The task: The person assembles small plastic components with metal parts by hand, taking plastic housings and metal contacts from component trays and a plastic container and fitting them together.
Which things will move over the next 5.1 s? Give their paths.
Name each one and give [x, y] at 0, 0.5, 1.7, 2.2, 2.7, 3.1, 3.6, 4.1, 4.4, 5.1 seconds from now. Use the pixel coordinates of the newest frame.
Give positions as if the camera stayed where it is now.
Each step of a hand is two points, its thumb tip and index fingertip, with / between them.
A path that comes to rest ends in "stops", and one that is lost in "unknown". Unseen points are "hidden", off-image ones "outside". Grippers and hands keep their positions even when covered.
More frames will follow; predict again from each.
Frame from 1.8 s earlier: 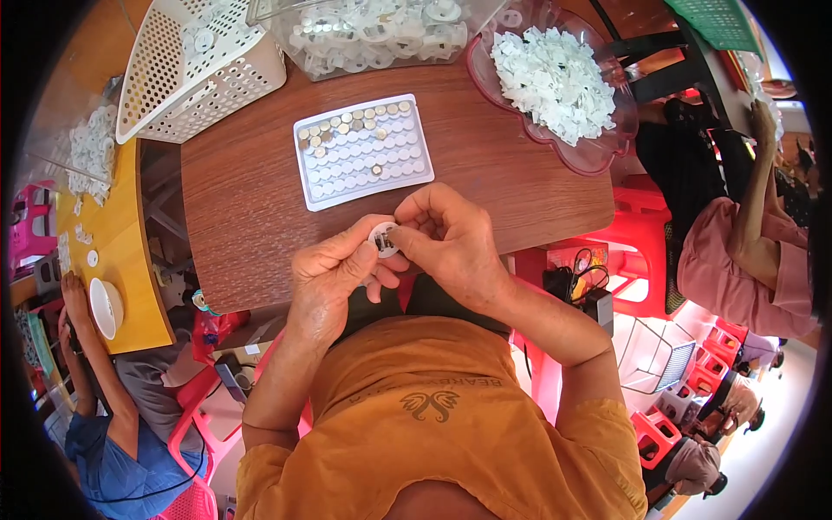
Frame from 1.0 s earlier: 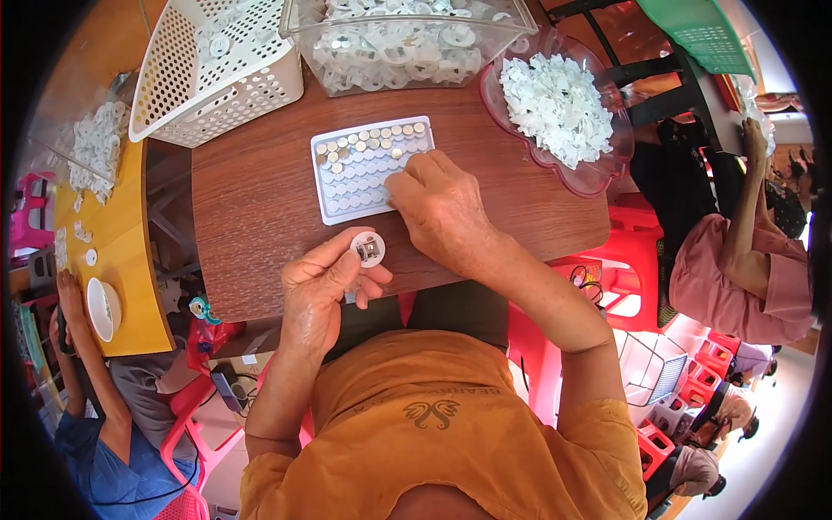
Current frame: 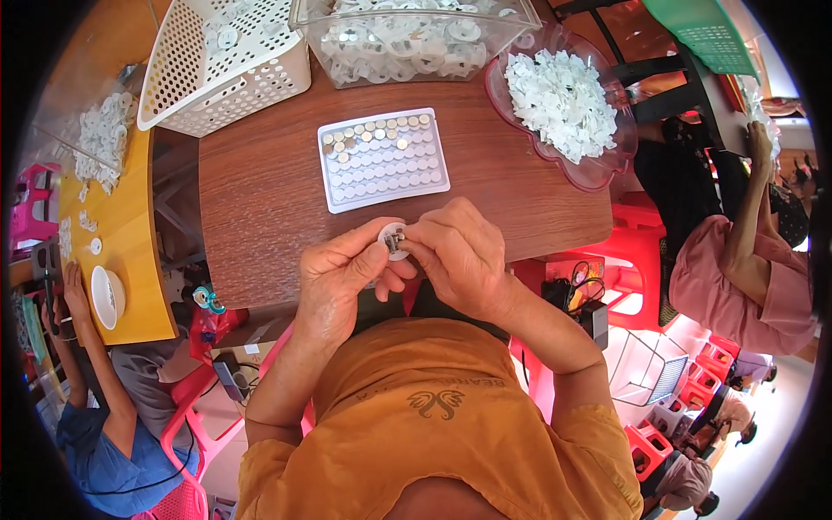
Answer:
round white plastic LED housing: [395, 240] [402, 254] [412, 264] [410, 259] [405, 260] stops
left hand: [380, 241]/[396, 223] [394, 260]/[405, 239] [404, 273]/[414, 242] [404, 264]/[414, 237] [396, 264]/[409, 238] [396, 257]/[405, 234] [395, 259]/[406, 232] [390, 253]/[404, 228] [394, 256]/[405, 231] [391, 264]/[405, 232]
right hand: [413, 242]/[418, 233] [424, 271]/[421, 246] [419, 261]/[430, 251] [415, 252]/[429, 248] [414, 256]/[422, 248] [410, 247]/[420, 238] [415, 252]/[419, 237] [417, 252]/[420, 232] [410, 252]/[416, 237] [420, 255]/[423, 243]

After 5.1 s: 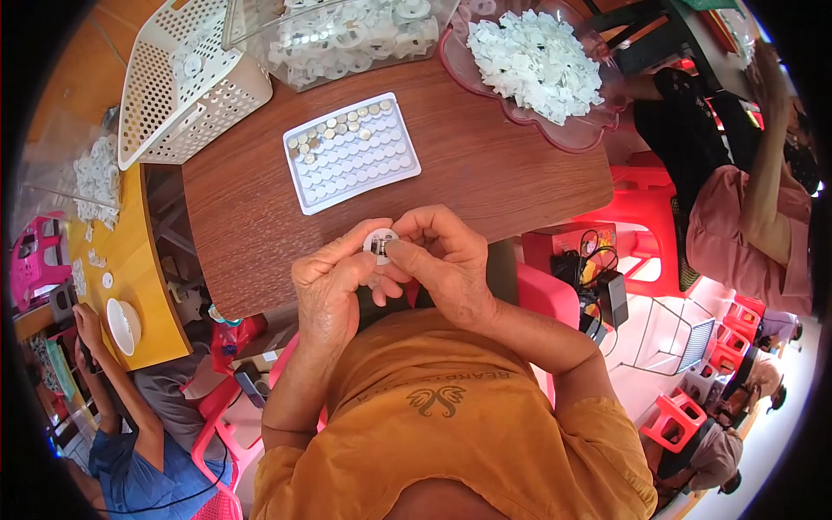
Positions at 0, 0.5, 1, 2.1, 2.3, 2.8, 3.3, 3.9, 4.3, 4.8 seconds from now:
left hand: [370, 257]/[382, 223] [368, 254]/[381, 224] [368, 250]/[378, 227] [366, 248]/[378, 228] [374, 242]/[388, 223] [375, 256]/[386, 224] [379, 256]/[388, 220] [367, 239]/[386, 225] [370, 242]/[383, 227] [372, 245]/[383, 229]

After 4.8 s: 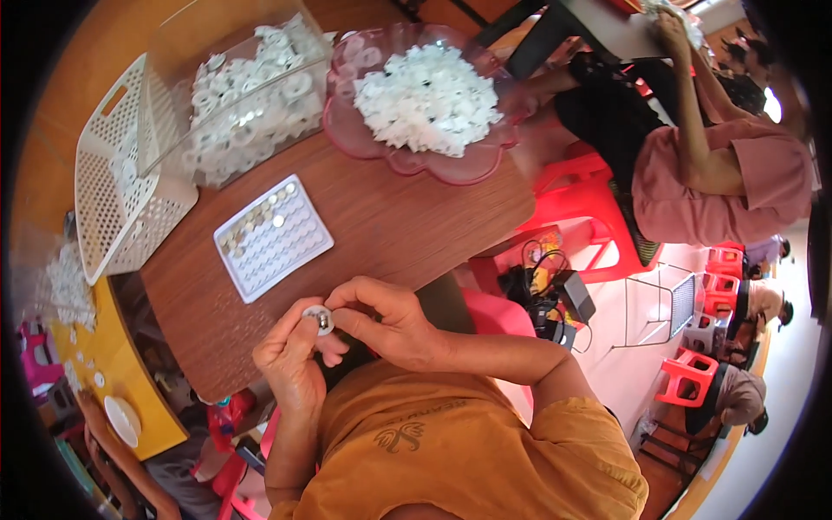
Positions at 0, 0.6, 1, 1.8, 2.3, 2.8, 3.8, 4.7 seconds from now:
round white plastic LED housing: [317, 320] [324, 312] [321, 307] [303, 274] [282, 280] [291, 286] [320, 299] [322, 303]
small white plastic cover: hidden hidden hidden [353, 221] [322, 297] [323, 312] stops
left hand: [309, 316]/[317, 299] [313, 308]/[322, 292] [311, 304]/[320, 291] [312, 288]/[299, 250] [314, 303]/[273, 255] [315, 313]/[289, 265] [334, 321]/[319, 279] [335, 318]/[324, 279]
right hand: [340, 315]/[339, 303] [404, 133]/[398, 127] [404, 133]/[401, 131] [361, 219]/[363, 220] [332, 299]/[332, 296] [333, 327]/[314, 306] [339, 298]/[331, 292] [338, 304]/[322, 296]

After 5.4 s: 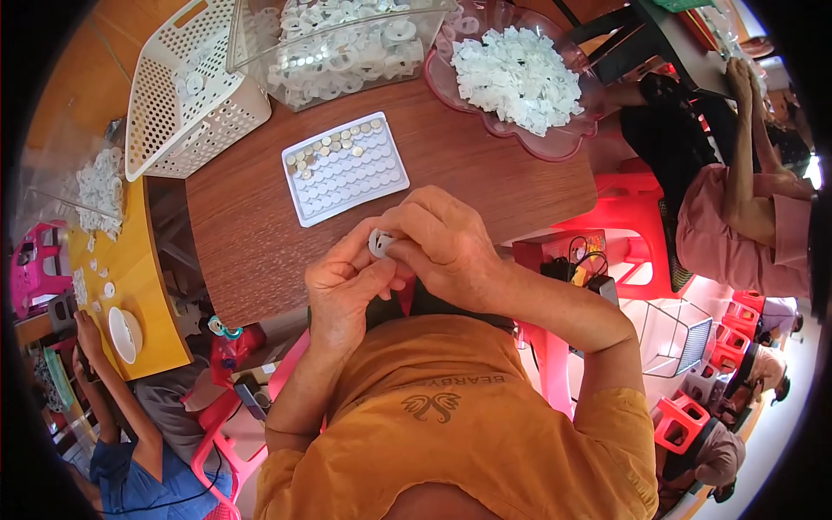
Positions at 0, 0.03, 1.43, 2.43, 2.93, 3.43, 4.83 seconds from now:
left hand: [390, 258]/[388, 220] [389, 258]/[388, 220] [370, 254]/[376, 224] [373, 257]/[370, 223] [347, 240]/[371, 224] [352, 234]/[371, 218] [369, 245]/[370, 224]
right hand: [397, 246]/[384, 229] [398, 246]/[385, 228] [396, 245]/[393, 234] [395, 260]/[389, 243] [392, 267]/[388, 249] [396, 248]/[391, 240] [491, 49]/[490, 42]

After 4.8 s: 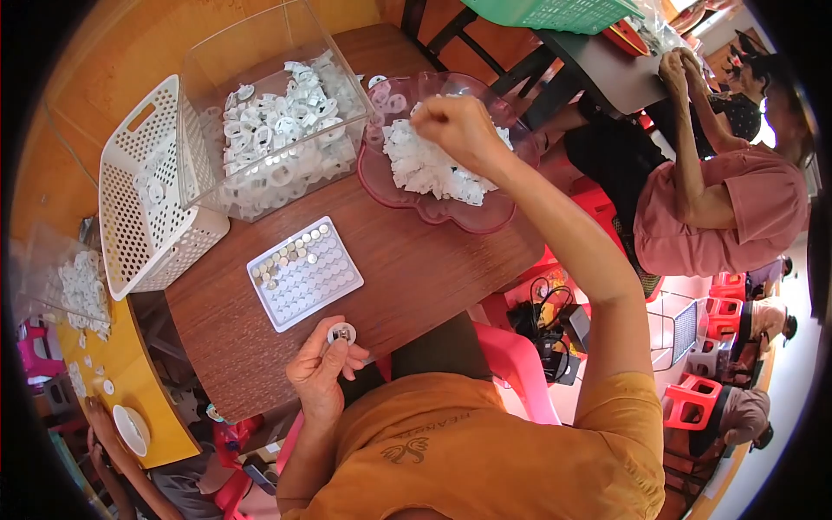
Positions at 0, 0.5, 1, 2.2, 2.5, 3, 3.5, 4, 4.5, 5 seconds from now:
round white plastic LED housing: [342, 335] [341, 332] [345, 316] [352, 338] [355, 342] stops
small white plastic cover: hidden hidden [377, 299] [358, 340] [357, 346] stops
left hand: [340, 338]/[339, 317] [342, 335]/[340, 315] [346, 328]/[345, 300] [361, 353]/[347, 318] [362, 353]/[357, 322] stops
right hand: [422, 127]/[419, 120] [408, 176]/[406, 171] [404, 294]/[396, 289] [371, 335]/[368, 330] [367, 336]/[361, 331] [370, 344]/[376, 337] [371, 340]/[366, 337] [374, 354]/[375, 338] [371, 339]/[366, 337] [375, 347]/[365, 343]

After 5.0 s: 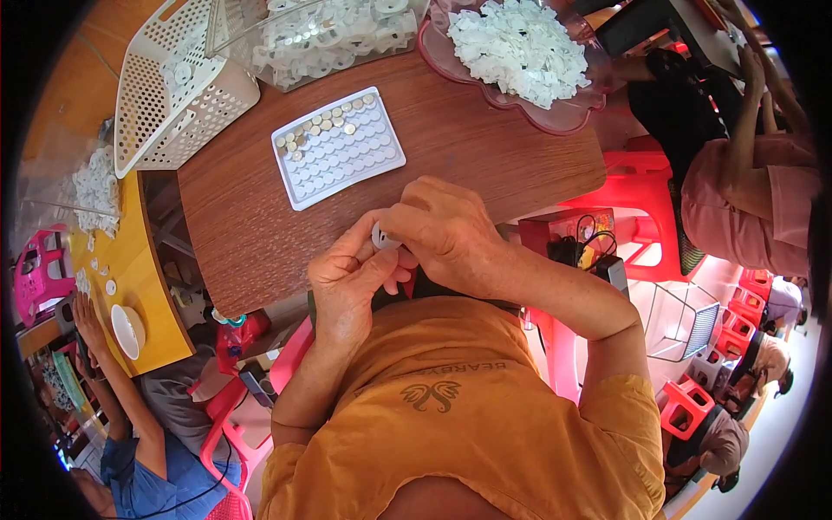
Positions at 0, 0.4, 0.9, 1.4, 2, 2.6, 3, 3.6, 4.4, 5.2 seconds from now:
round white plastic LED housing: [385, 235] [384, 235] [382, 238] [378, 245] [379, 244] [377, 246] [376, 243] [379, 244] [263, 174] hidden
left hand: [391, 248]/[392, 213] [387, 238]/[392, 213] [377, 239]/[387, 220] [373, 252]/[377, 229] [373, 251]/[381, 227] [370, 252]/[376, 229] [366, 244]/[372, 223] [367, 248]/[372, 225] [240, 167]/[257, 150] [248, 169]/[239, 138]
right hand: [405, 240]/[394, 230] [400, 239]/[390, 226] [399, 239]/[406, 224] [399, 247]/[398, 247] [392, 252]/[396, 244] [390, 256]/[396, 250] [387, 254]/[392, 244] [389, 256]/[391, 249] [405, 220]/[401, 208] outside

